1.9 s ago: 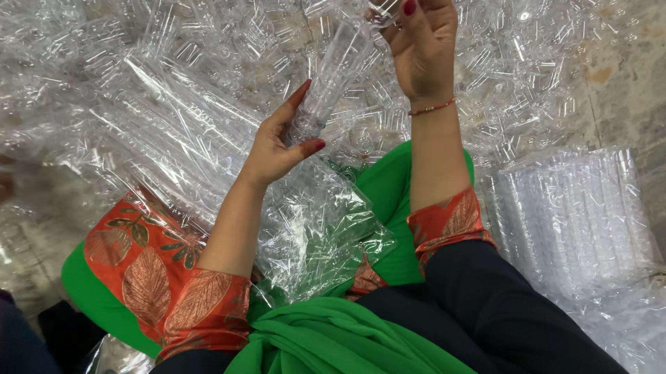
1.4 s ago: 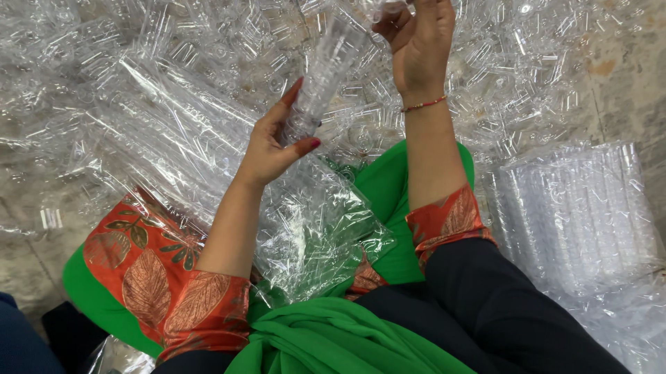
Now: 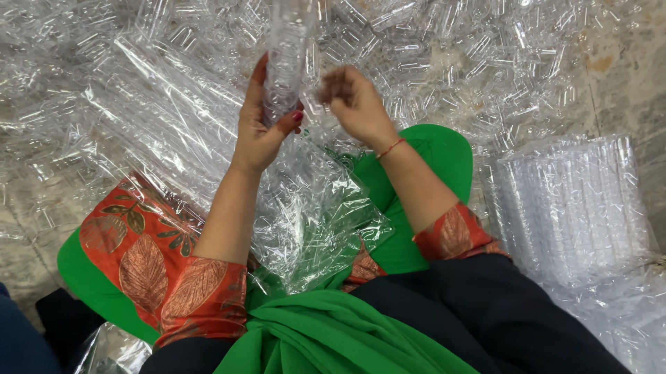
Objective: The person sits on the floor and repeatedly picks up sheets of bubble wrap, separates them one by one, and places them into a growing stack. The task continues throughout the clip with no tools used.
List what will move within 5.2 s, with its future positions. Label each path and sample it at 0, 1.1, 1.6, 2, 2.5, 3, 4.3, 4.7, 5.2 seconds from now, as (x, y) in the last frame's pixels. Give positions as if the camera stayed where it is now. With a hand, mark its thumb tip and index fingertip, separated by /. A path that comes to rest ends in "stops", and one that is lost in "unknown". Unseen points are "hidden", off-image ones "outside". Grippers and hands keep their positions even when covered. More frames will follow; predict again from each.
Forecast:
clear plastic bag of stacked cups: (213, 145) (213, 145) (213, 145) (213, 145) (241, 161) (232, 172) (251, 179) (259, 184) (253, 175)
stack of small clear cups: (286, 57) (251, 45) (420, 108) (485, 118) (386, 99) (358, 125) (496, 152) (388, 214) (365, 202)
left hand: (300, 116)/(266, 56) (277, 107)/(222, 54) (355, 221)/(309, 171) (297, 223)/(250, 178) (306, 205)/(280, 167) (309, 234)/(240, 176) (278, 280)/(270, 255) (252, 284)/(256, 276) (221, 262)/(220, 240)
right hand: (330, 104)/(320, 86) (324, 113)/(317, 77) (350, 211)/(331, 165) (378, 201)/(381, 154) (315, 194)/(317, 142) (314, 227)/(298, 178) (418, 250)/(405, 207) (446, 239)/(434, 205) (429, 233)/(422, 200)

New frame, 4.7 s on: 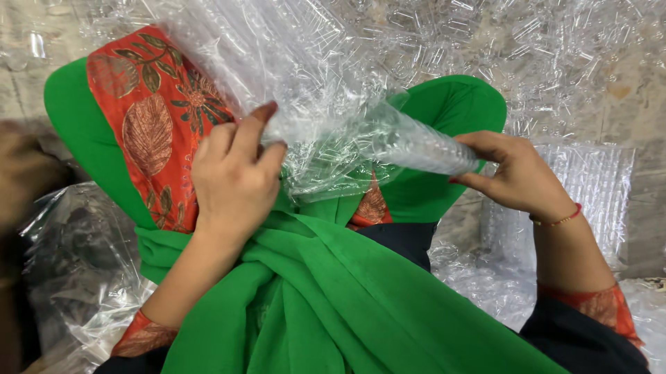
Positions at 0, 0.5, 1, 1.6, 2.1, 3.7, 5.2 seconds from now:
clear plastic bag of stacked cups: (291, 73) (279, 64) (265, 47) (217, 6) (246, 10) outside outside
stack of small clear cups: (406, 143) (388, 124) (308, 80) hidden hidden hidden hidden
left hand: (269, 149)/(277, 140) (243, 120)/(250, 93) (306, 144)/(333, 92) (294, 151)/(316, 116) (251, 166)/(277, 140) outside outside
right hand: (454, 178)/(453, 143) (441, 168)/(445, 132) (347, 142)/(351, 103) (245, 68)/(230, 30) (323, 184)/(295, 126) outside (311, 80)/(316, 12)

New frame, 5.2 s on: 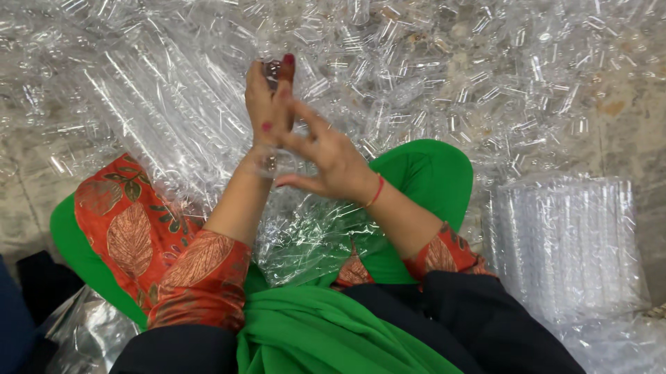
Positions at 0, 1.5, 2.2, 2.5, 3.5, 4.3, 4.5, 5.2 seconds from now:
stack of small clear cups: (274, 75) (253, 123) (286, 145) (255, 141) (290, 137) (284, 144) (276, 146) (302, 124)
left hand: (291, 65)/(279, 70) (235, 99)/(250, 87) (285, 125)/(280, 84) (223, 106)/(258, 91) (268, 143)/(286, 84) (264, 151)/(280, 93) (255, 133)/(289, 115) (289, 145)/(296, 97)
right hand: (279, 183)/(270, 129) (303, 136)/(279, 111) (302, 125)/(298, 129) (314, 182)/(291, 146) (346, 66)/(350, 60) (329, 101)/(346, 78) (341, 86)/(358, 68) (340, 95)/(334, 88)

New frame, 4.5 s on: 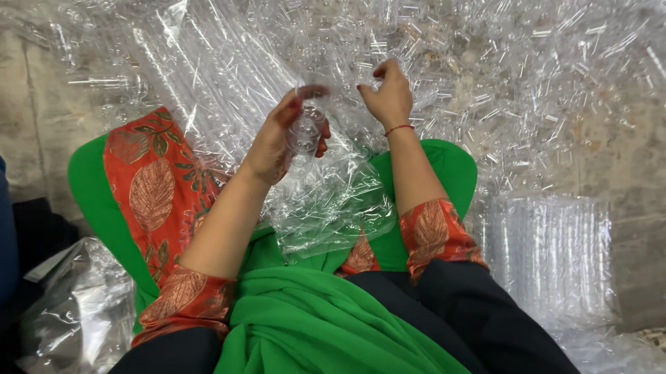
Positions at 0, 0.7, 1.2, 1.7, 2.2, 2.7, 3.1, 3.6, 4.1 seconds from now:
stack of small clear cups: (307, 119) (335, 102) (284, 78) (307, 83) (326, 120) (299, 92) (323, 91) (320, 85) (307, 67)
left hand: (293, 101)/(322, 94) (321, 117)/(332, 78) (274, 90)/(290, 64) (296, 100)/(305, 65) (306, 147)/(319, 101) (293, 115)/(294, 76) (299, 121)/(299, 77) (300, 125)/(302, 81) (293, 113)/(292, 70)
right hand: (360, 87)/(378, 74) (379, 75)/(373, 70) (316, 59)/(325, 27) (365, 60)/(368, 52) (401, 82)/(390, 80) (324, 76)/(337, 52) (385, 54)/(384, 42) (361, 12)/(345, 30) (324, 58)/(346, 45)

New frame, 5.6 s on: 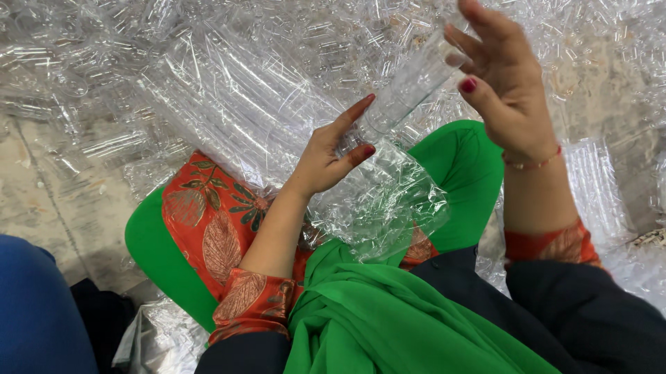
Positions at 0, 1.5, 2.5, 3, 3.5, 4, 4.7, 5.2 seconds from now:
clear plastic bag of stacked cups: (281, 130) (310, 142) (304, 138) (306, 145) (296, 148) (300, 134) (318, 136) (320, 138)
stack of small clear cups: (414, 81) (408, 171) (393, 163) (290, 179) hidden hidden hidden hidden
left hand: (372, 152)/(368, 98) (313, 214)/(322, 189) (342, 190)/(363, 143) (379, 219)/(402, 171) (396, 205)/(430, 167) (380, 224)/(417, 189) (377, 208)/(403, 177) (384, 219)/(407, 188)
right hand: (470, 85)/(473, 38) (466, 184)/(461, 154) (433, 187)/(435, 157) (360, 216)/(326, 182) (326, 216)/(290, 204) (299, 170)/(274, 153) (347, 139)/(351, 86) (316, 167)/(301, 148)

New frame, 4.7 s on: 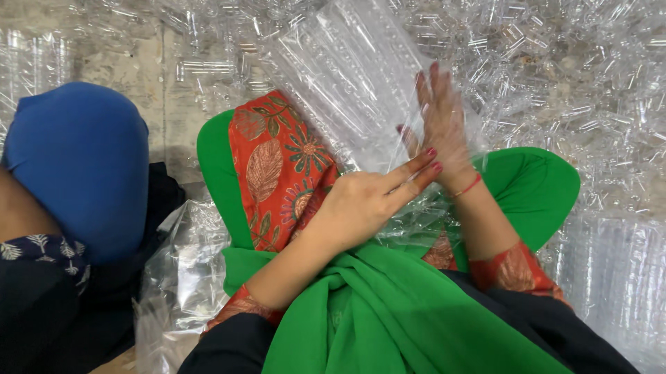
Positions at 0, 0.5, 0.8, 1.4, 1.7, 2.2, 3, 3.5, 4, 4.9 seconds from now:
clear plastic bag of stacked cups: (369, 109) (374, 111) (369, 109) (382, 123) (374, 125) (370, 126) (400, 82) stops
empty clear plastic bag: (182, 278) (182, 278) (182, 278) (182, 278) (182, 278) (179, 295) (263, 173) (288, 159) (277, 167) (281, 191)
left hand: (397, 193)/(432, 169) (399, 204)/(432, 181) (384, 203)/(424, 177) (356, 212)/(383, 189) (321, 226)/(337, 195) (217, 243)/(208, 232) (377, 175)/(360, 120) (400, 169)/(415, 108) (396, 145)/(399, 147) (276, 185)/(279, 167)
right hand: (402, 129)/(424, 76) (363, 146)/(355, 122) (390, 128)/(388, 99) (441, 152)/(457, 121) (457, 152)/(452, 144) (468, 121)/(467, 116) (400, 136)/(389, 118) (383, 167)/(375, 155) (383, 168)/(380, 168) (375, 165)/(368, 163)

